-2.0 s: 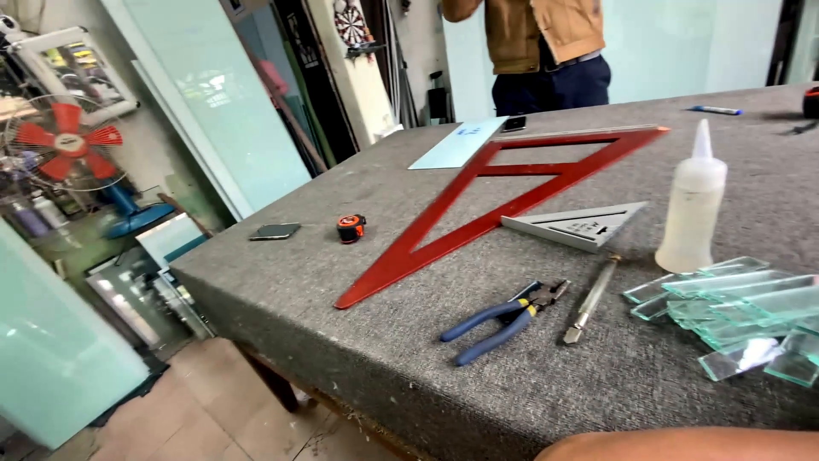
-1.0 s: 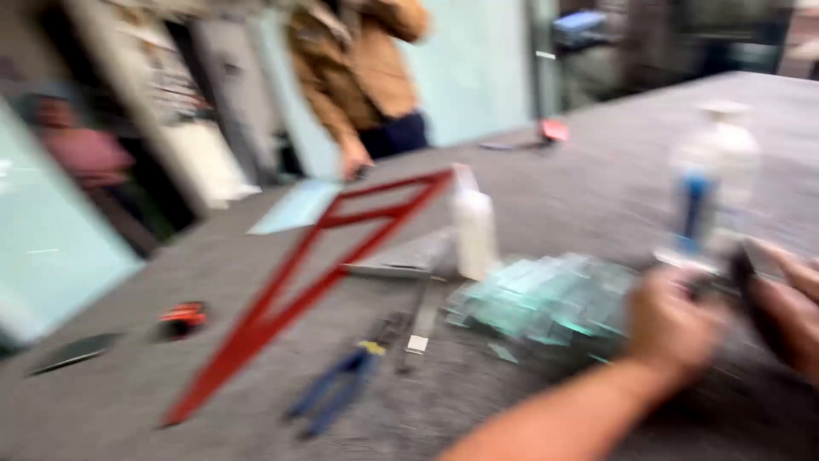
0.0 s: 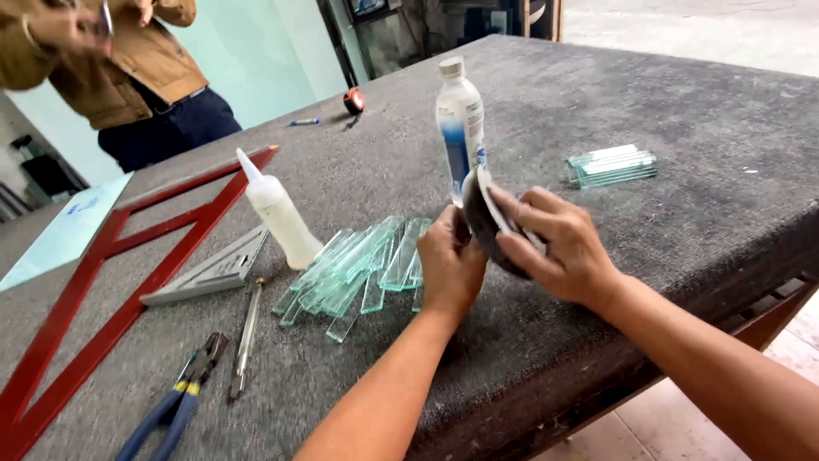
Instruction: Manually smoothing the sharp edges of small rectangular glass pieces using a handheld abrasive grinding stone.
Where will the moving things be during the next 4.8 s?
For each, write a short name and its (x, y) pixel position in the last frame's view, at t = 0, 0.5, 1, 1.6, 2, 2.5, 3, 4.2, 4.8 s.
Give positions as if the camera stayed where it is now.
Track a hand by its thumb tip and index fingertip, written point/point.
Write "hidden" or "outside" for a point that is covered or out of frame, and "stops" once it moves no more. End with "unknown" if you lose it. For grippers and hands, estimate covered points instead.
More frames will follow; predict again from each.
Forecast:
round abrasive grinding disc: (493, 223) hidden hidden (506, 215) (509, 210) (554, 206) (510, 237) (495, 238) (509, 251)
small rectangular glass strip: (458, 227) hidden hidden (470, 228) (470, 225) (492, 225) (463, 234) (463, 233) (461, 244)

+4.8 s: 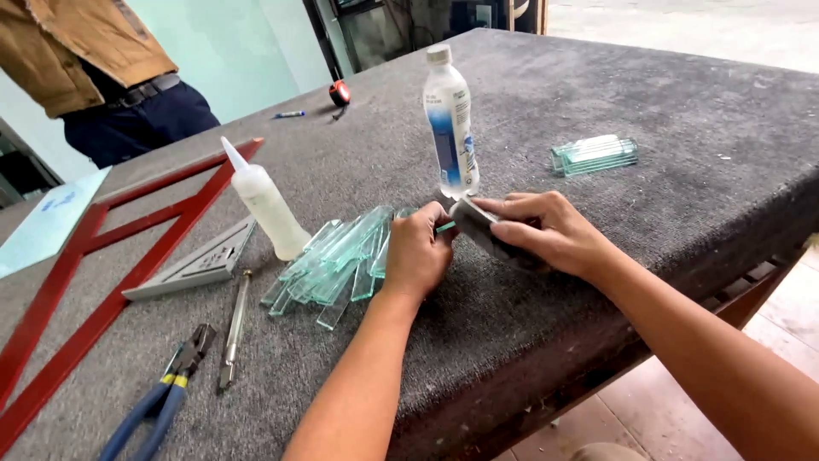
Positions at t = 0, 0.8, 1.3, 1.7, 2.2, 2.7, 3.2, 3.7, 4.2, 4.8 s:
round abrasive grinding disc: (486, 232) (525, 199) (493, 200) (504, 185) (482, 208) (511, 189) (494, 219) (516, 183) (478, 237) (468, 239)
small rectangular glass strip: (442, 227) (454, 219) (459, 214) (467, 226) (459, 242) (459, 200) (447, 205) (435, 210) (450, 225) hidden
left hand: (456, 225)/(453, 229) (450, 231)/(444, 225) (476, 227)/(472, 222) (487, 236)/(477, 230) (494, 233)/(481, 231) (457, 213)/(456, 209) (423, 207)/(441, 214) (444, 210)/(445, 210) (448, 196)/(464, 210) (471, 215)/(477, 225)
right hand: (488, 222)/(478, 200) (514, 179)/(523, 164) (495, 207)/(497, 166) (489, 202)/(499, 163) (482, 219)/(491, 185) (524, 196)/(516, 152) (505, 222)/(490, 182) (528, 181)/(524, 149) (503, 278)/(475, 213) (492, 257)/(474, 206)

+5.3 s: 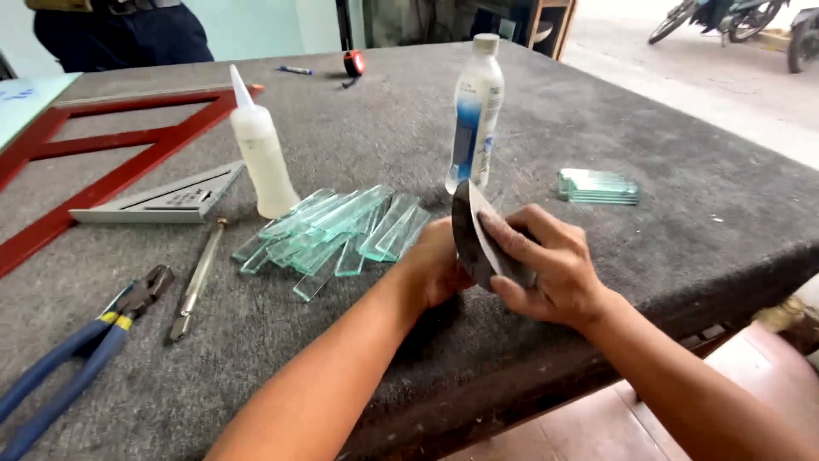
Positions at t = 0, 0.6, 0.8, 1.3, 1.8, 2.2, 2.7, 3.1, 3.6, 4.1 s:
round abrasive grinding disc: (479, 236) (502, 197) (502, 199) (526, 193) (479, 242) (496, 219) (473, 245) (510, 211) (482, 246) (522, 201)
small rectangular glass strip: hidden (460, 234) (466, 232) (460, 241) (447, 224) (452, 234) (445, 250) (458, 251) (443, 248) (437, 210)
left hand: (473, 227)/(483, 227) (472, 220)/(477, 230) (479, 225)/(477, 237) (480, 217)/(479, 234) (444, 189)/(461, 205) (452, 202)/(472, 216) (447, 212)/(444, 238) (461, 224)/(477, 238) (450, 205)/(464, 225) (448, 192)/(433, 197)
right hand: (500, 251)/(495, 194) (505, 220)/(505, 176) (505, 232)/(507, 180) (531, 196)/(542, 155) (490, 261)/(480, 210) (499, 234)/(494, 197) (488, 252)/(473, 201) (502, 219)/(503, 183) (494, 261)/(479, 215) (517, 220)/(533, 173)

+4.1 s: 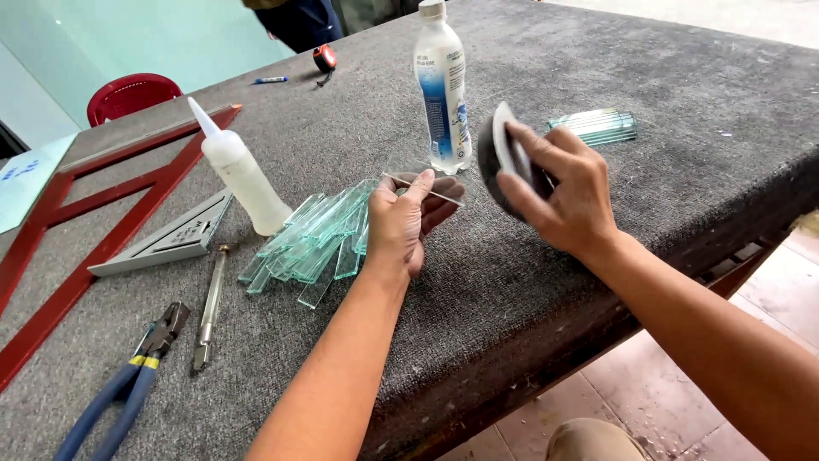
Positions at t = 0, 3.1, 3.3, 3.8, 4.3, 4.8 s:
round abrasive grinding disc: (504, 160) hidden (454, 174) (451, 204) (475, 180) (465, 194)
small rectangular glass strip: (424, 188) (408, 180) (429, 192) (407, 200) (405, 201) (424, 190)
left hand: (429, 168)/(417, 176) (415, 158)/(427, 168) (419, 170)/(422, 187) (405, 173)/(421, 183) (404, 171)/(421, 183) (413, 161)/(424, 180)

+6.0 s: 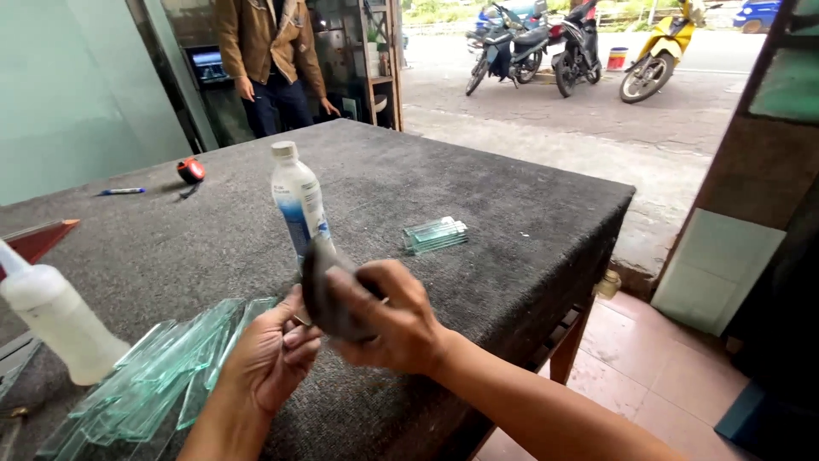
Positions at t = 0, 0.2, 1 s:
round abrasive grinding disc: (330, 292) (322, 294) (345, 273)
small rectangular glass strip: (301, 320) (300, 323) (324, 299)
left hand: (308, 296)/(307, 301) (316, 295)/(318, 300) (348, 293)/(353, 300)
right hand: (331, 346)/(332, 291) (330, 346)/(337, 288) (353, 296)/(347, 245)

